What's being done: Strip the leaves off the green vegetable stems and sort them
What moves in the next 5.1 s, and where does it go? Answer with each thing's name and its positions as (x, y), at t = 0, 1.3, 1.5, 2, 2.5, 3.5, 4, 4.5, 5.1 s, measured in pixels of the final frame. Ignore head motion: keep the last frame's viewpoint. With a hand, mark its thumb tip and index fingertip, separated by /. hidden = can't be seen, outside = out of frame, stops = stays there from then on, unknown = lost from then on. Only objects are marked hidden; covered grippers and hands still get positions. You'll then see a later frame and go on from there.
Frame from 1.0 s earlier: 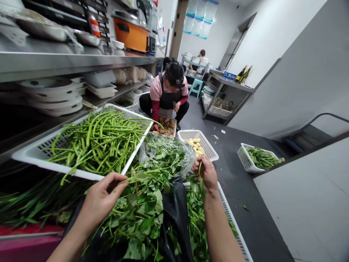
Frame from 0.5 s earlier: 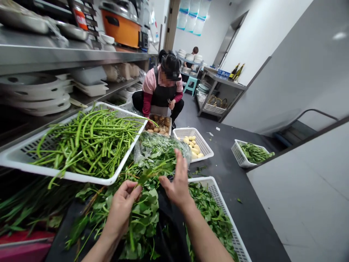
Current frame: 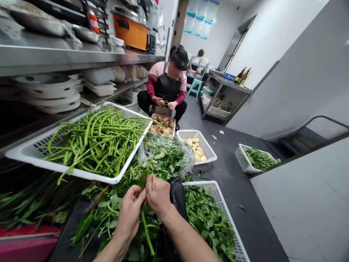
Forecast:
leafy green vegetable stem: (144, 196) (145, 186) (159, 187) (147, 178) (76, 102) hidden hidden hidden hidden
leafy green vegetable stem: hidden hidden hidden hidden hidden (151, 150) (138, 154) (137, 151) (159, 151)
left hand: (150, 186)/(144, 190) (148, 187)/(145, 189) (134, 174)/(133, 173) (149, 151)/(147, 154) (71, 90)/(80, 94) (148, 156)/(146, 154) (120, 172)/(120, 173) (102, 179)/(106, 180) (143, 162)/(142, 161)
right hand: (149, 177)/(147, 184) (150, 177)/(149, 182) (155, 171)/(155, 181) (147, 172)/(145, 189) (128, 230)/(132, 225) (165, 191)/(160, 200) (187, 166)/(184, 167) (184, 151)/(179, 152) (187, 154)/(186, 159)

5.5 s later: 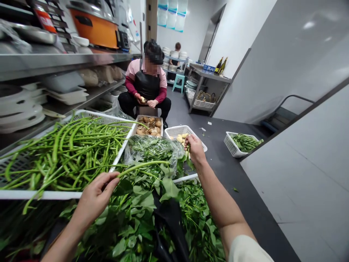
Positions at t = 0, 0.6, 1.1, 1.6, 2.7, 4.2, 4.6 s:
leafy green vegetable stem: (134, 168) (129, 172) (142, 174) (138, 166) (123, 162) (124, 170) (136, 185)
green leaf sprig: (177, 175) (209, 203) hidden hidden hidden hidden hidden
left hand: (121, 177)/(122, 176) (128, 177)/(128, 178) (142, 181)/(138, 183) (142, 161)/(144, 168) (117, 121)/(117, 126) (93, 116)/(94, 121) (52, 100)/(56, 107)
right hand: (179, 136)/(179, 144) (203, 157)/(197, 168) (145, 172)/(141, 175) (138, 168)/(134, 178) (130, 171)/(132, 158) (131, 190)/(133, 193) (136, 195)/(136, 208)

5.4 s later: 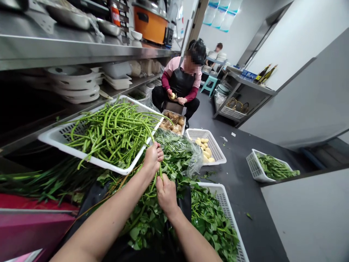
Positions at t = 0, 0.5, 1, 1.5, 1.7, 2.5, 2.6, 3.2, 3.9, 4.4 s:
leafy green vegetable stem: (159, 166) (129, 61) hidden hidden hidden hidden hidden hidden hidden hidden
leafy green vegetable stem: hidden hidden hidden (169, 147) (167, 144) (170, 159) (170, 162) (175, 174) (172, 172) (170, 175)
left hand: (156, 142)/(158, 146) (125, 83)/(122, 85) unknown
right hand: (158, 179)/(157, 188) (130, 209)/(135, 201) (144, 202)/(145, 202) (195, 181)/(190, 181) (205, 169)/(201, 169) (214, 156)/(209, 162) (204, 157)/(201, 161) (198, 162)/(199, 170) (173, 179)/(169, 185) (179, 169)/(183, 159)

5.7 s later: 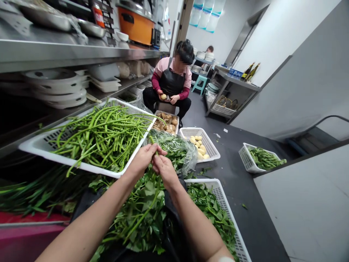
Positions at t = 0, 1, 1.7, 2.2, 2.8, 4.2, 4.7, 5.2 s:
leafy green vegetable stem: hidden hidden (158, 169) (159, 174) (163, 180) (163, 172) (161, 160) (165, 165)
right hand: (153, 155)/(155, 165) (160, 165)/(161, 166) (161, 165)/(162, 170) (171, 162)/(169, 165) (190, 179)/(186, 167) (178, 149)/(176, 155) (160, 151)/(162, 154) (184, 131)/(183, 142)

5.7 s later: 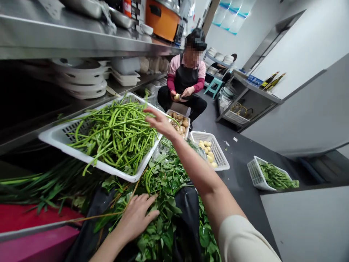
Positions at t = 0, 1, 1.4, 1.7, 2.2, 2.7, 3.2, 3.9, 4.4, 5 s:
leafy green vegetable stem: hidden (167, 186) (175, 198) (174, 202) (178, 192) (174, 193) (160, 196) (162, 208) (175, 218) (175, 209)
left hand: (156, 211)/(157, 198) (163, 197)/(159, 205) (173, 211)/(164, 223) (171, 210)/(162, 219) (177, 209)/(175, 202) (177, 205)/(174, 195) (171, 197)/(164, 188) (172, 199)/(165, 200) (176, 199)/(176, 197) (174, 195)/(170, 194)
right hand: (148, 115)/(148, 114) (193, 202)/(189, 206) (188, 192)/(188, 195) (188, 193)/(184, 197) (214, 213)/(212, 193) (180, 201)/(182, 187) (160, 231)/(161, 231) (173, 200)/(170, 209) (177, 196)/(179, 209) (173, 201)/(177, 204)

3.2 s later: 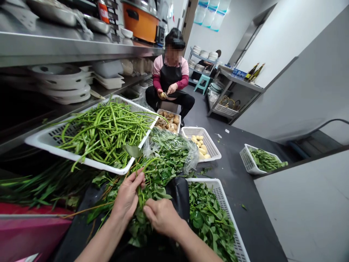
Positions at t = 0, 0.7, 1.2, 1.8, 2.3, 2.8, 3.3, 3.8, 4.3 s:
leafy green vegetable stem: (142, 178) (143, 186) (153, 191) (153, 184) (153, 181) hidden hidden hidden hidden
leafy green vegetable stem: hidden hidden hidden hidden hidden hidden (156, 157) (155, 149) (148, 164)
left hand: (148, 174)/(145, 170) (151, 178)/(148, 181) (153, 175)/(155, 176) (151, 173)/(150, 174) (144, 169)/(144, 167) (139, 173)/(145, 165) (154, 158)/(152, 159) (143, 164)/(143, 162) (131, 181)/(133, 176)
right hand: (145, 208)/(147, 209) (152, 179)/(151, 186) (154, 173)/(158, 184) (151, 178)/(156, 181) (158, 164)/(158, 167) (142, 199)/(144, 188) (141, 207)/(141, 198) (177, 161)/(174, 165) (169, 150)/(167, 154)

